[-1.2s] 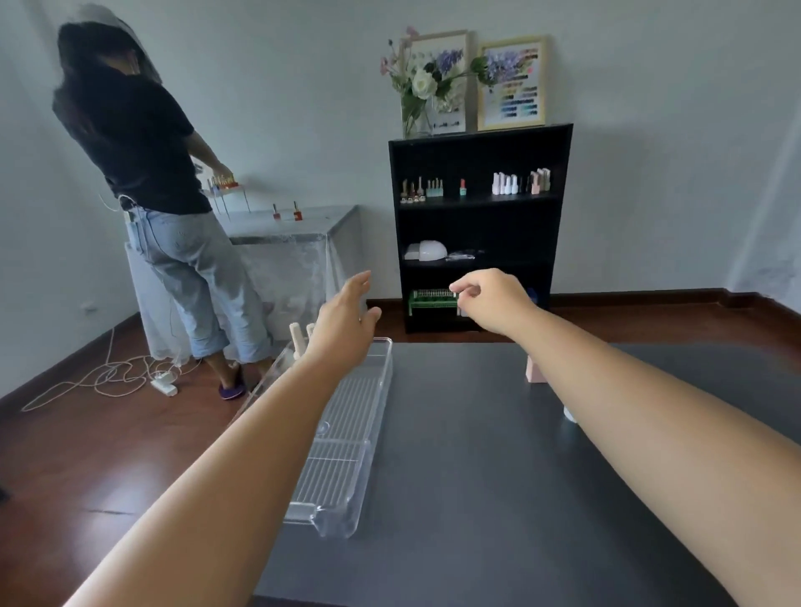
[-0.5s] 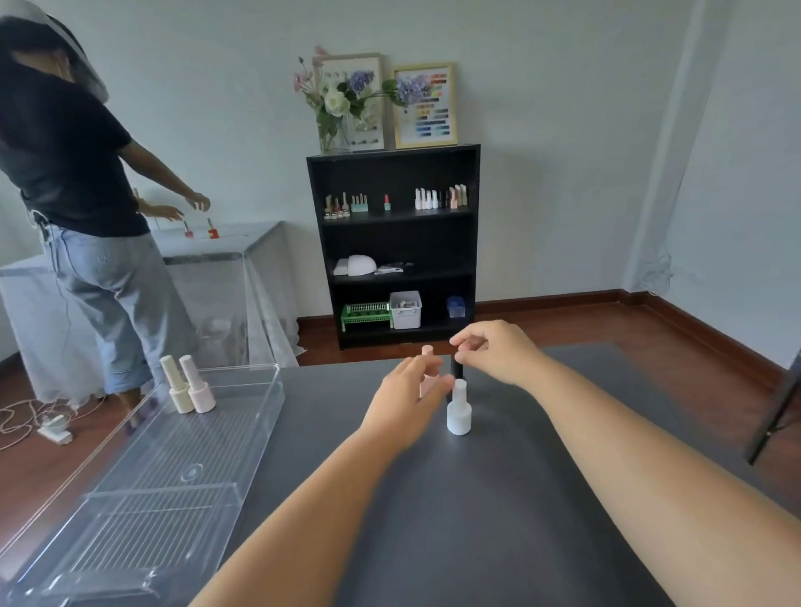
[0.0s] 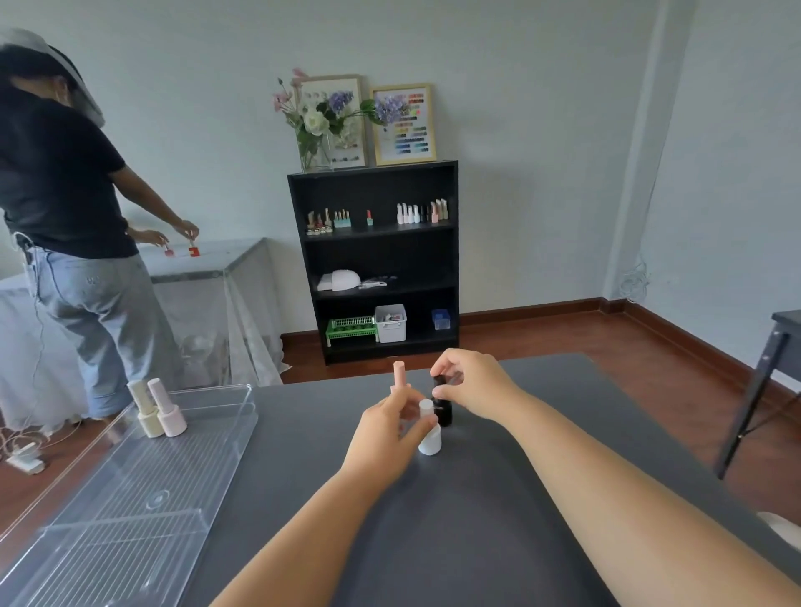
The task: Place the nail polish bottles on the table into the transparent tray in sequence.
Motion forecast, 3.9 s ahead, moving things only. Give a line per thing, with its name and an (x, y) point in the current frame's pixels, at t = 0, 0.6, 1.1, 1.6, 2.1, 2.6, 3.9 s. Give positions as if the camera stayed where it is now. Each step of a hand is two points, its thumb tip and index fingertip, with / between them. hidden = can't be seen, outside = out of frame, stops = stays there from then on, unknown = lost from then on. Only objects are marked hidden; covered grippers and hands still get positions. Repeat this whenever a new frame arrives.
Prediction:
white nail polish bottle: (429, 432) (301, 403) (180, 410) stops
black nail polish bottle: (442, 405) (366, 427) (212, 390) (209, 413) stops
square pink nail polish bottle: (400, 386) (400, 386) (400, 386) (400, 386) (400, 386) (400, 392) (231, 410)
left hand: (435, 417)/(427, 409) (294, 389)/(295, 377) (169, 394)/(174, 386) (168, 397)/(181, 387) (164, 400)/(168, 379) (163, 498)/(172, 468) (166, 497)/(188, 481)
right hand: (432, 393)/(430, 378) (354, 409)/(351, 389) (219, 376)/(216, 359) (208, 395)/(201, 382) (221, 376)/(218, 355) (398, 382)/(393, 361) (221, 389)/(217, 379)

